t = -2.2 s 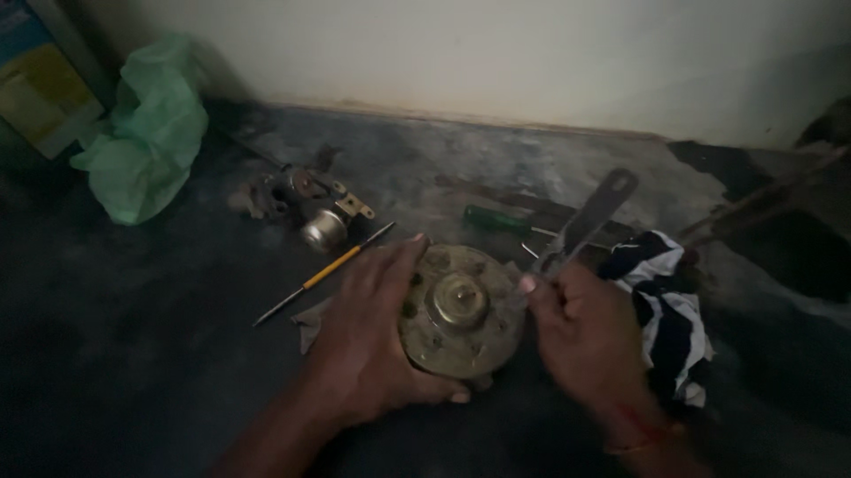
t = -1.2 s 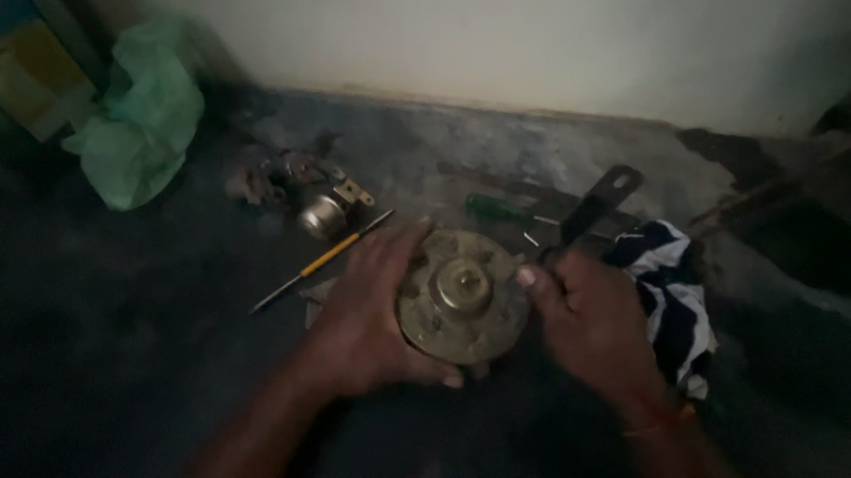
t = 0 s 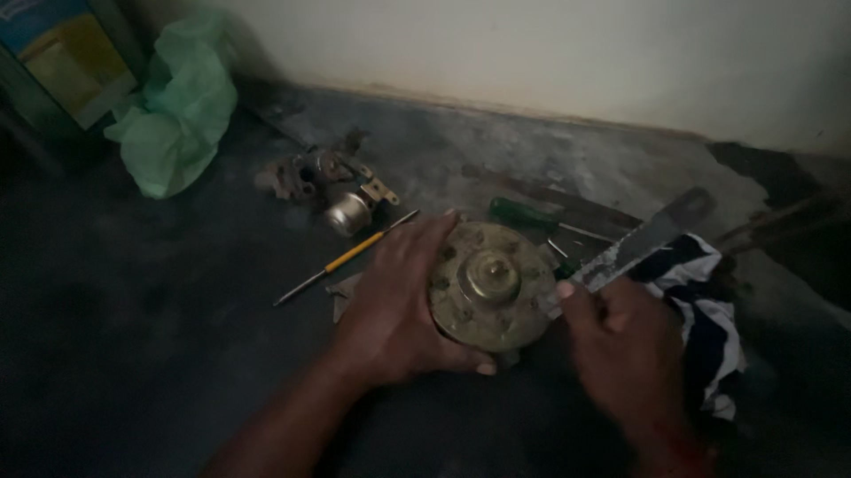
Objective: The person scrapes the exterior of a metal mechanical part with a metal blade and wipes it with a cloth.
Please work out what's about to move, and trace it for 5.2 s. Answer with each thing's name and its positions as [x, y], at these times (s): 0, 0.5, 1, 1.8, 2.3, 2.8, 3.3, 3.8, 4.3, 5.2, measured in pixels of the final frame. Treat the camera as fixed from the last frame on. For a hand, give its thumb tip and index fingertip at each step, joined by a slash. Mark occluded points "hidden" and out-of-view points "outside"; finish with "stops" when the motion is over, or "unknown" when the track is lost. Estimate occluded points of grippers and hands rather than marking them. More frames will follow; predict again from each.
hacksaw blade: [629, 251] [645, 251] [618, 265] [593, 258] [613, 260] [579, 270] [620, 249] [630, 245] [631, 243] [649, 322]
right hand: [568, 290]/[573, 319] [569, 290]/[580, 332] [556, 298]/[585, 345] [526, 291]/[561, 325] [537, 293]/[572, 328] [502, 297]/[514, 295] [556, 294]/[577, 324] [565, 284]/[588, 327] [569, 273]/[590, 321] [588, 306]/[594, 294]

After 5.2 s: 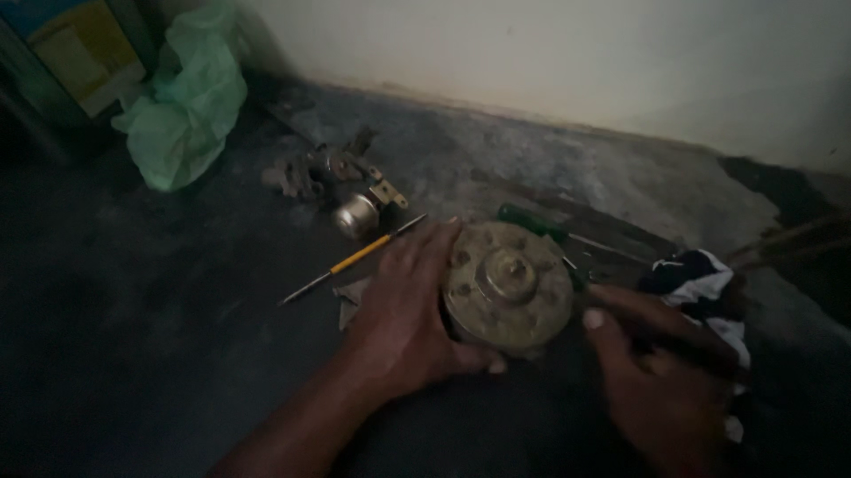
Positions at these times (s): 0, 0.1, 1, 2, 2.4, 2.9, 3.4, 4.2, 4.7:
hacksaw blade: [661, 336] [673, 342] [592, 376] [590, 377] [589, 379] [586, 352] [637, 375] [644, 343] [651, 335]
right hand: [598, 317]/[605, 305] [605, 310]/[611, 291] [567, 364]/[570, 334] [558, 369]/[558, 355] [554, 361]/[558, 352] [560, 353]/[558, 327] [600, 319]/[597, 356] [599, 304]/[588, 340] [601, 303]/[588, 331]

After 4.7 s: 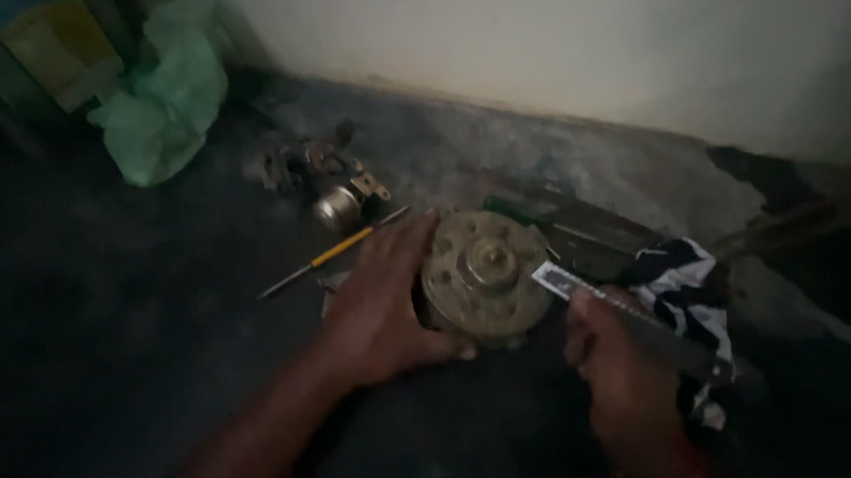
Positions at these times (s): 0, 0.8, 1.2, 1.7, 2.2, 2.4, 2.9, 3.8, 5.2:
hacksaw blade: [633, 323] [635, 362] [599, 388] [593, 387] [594, 376] [580, 374] [615, 336] [619, 373] [610, 377]
dirty grey rag: [331, 289] [331, 289] [331, 289] [331, 289] [331, 289] [331, 289] [331, 289] [325, 320] [324, 327]
left hand: [469, 357]/[431, 212] [476, 357]/[428, 212] [482, 355]/[421, 213] [480, 357]/[419, 219] [483, 357]/[421, 220] [486, 360]/[426, 219] [483, 360]/[425, 215] [493, 351]/[421, 221] [487, 358]/[419, 221]
right hand: [585, 292]/[572, 320] [590, 306]/[574, 337] [559, 345]/[561, 368] [550, 336]/[555, 367] [541, 328]/[549, 360] [530, 336]/[540, 361] [577, 308]/[563, 349] [581, 312]/[557, 347] [574, 330]/[560, 361]

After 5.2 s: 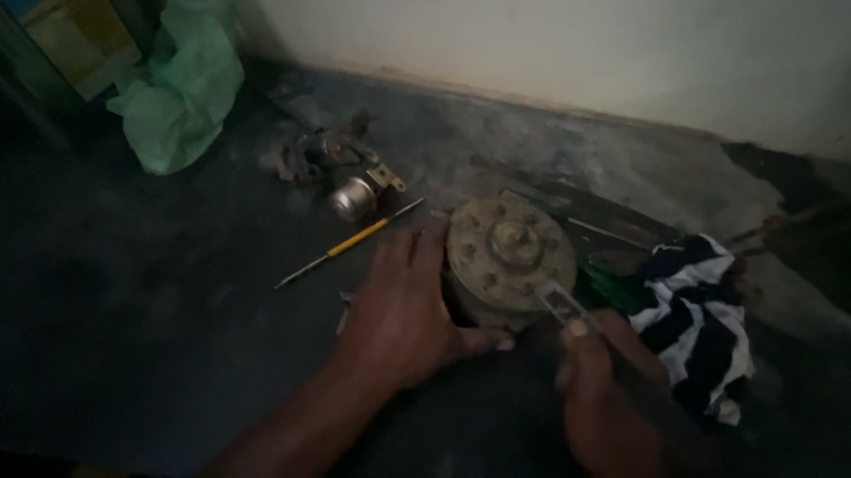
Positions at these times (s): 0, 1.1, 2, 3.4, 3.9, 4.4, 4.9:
hacksaw blade: [625, 372] [634, 351] [603, 364] [577, 385] [590, 382] [581, 386] [634, 360]
dirty grey rag: [346, 313] [343, 316] [345, 315] [342, 312] [343, 316] [334, 319] [437, 294]
left hand: [506, 349]/[439, 211] [496, 340]/[437, 211] [495, 340]/[440, 212] [507, 339]/[440, 209] [504, 335]/[439, 211] [493, 340]/[445, 209] [487, 337]/[452, 217]
right hand: [589, 324]/[574, 355] [585, 297]/[568, 339] [568, 317]/[560, 349] [535, 353]/[553, 338] [562, 326]/[567, 352] [550, 328]/[556, 356] [583, 311]/[587, 319]

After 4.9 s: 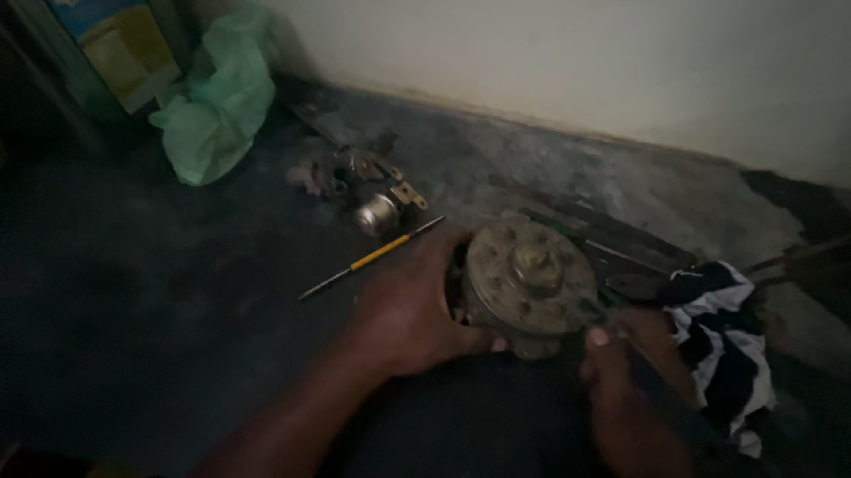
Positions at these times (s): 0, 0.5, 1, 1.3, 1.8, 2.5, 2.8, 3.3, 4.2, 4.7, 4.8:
round metal motor housing: [528, 280] [520, 269] [525, 268] [522, 262] [526, 263] [532, 282] stops
hacksaw blade: [649, 378] [677, 353] [673, 368] [599, 404] [654, 355] [660, 277] [673, 272] [672, 266] [673, 261] [672, 262] [659, 262]
left hand: [503, 347]/[472, 230] [509, 342]/[452, 215] [510, 344]/[457, 217] [513, 339]/[455, 217] [516, 345]/[458, 219] [502, 354]/[471, 225] stops
right hand: [598, 326]/[602, 335] [627, 333]/[628, 332] [620, 327]/[621, 335] [567, 367]/[583, 360] [599, 335]/[604, 325] [624, 280]/[617, 316] [629, 280]/[623, 315] [628, 274]/[628, 314] [627, 272]/[632, 319] [628, 274]/[623, 314] [624, 270]/[620, 313]

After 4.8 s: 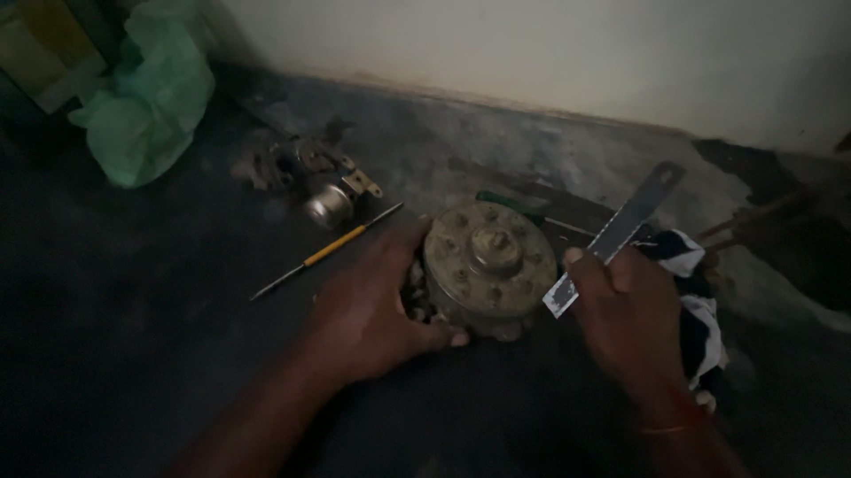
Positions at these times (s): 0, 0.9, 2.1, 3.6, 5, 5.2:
round metal motor housing: [489, 266] [489, 268] [490, 262] [492, 268] [500, 279] [495, 281]
hacksaw blade: [613, 239] [597, 259] [612, 254] [597, 255] [619, 245] [621, 242]
dirty grey rag: [418, 299] [420, 304] [430, 307] [424, 305] [414, 357] [421, 366]
left hand: [461, 344]/[423, 211] [463, 347]/[424, 214] [474, 347]/[418, 217] [469, 355]/[421, 232] [452, 363]/[434, 240] [462, 374]/[434, 236]
right hand: [579, 249]/[578, 293] [558, 272]/[559, 306] [566, 268]/[564, 305] [559, 276]/[554, 317] [582, 258]/[579, 293] [583, 257]/[577, 292]

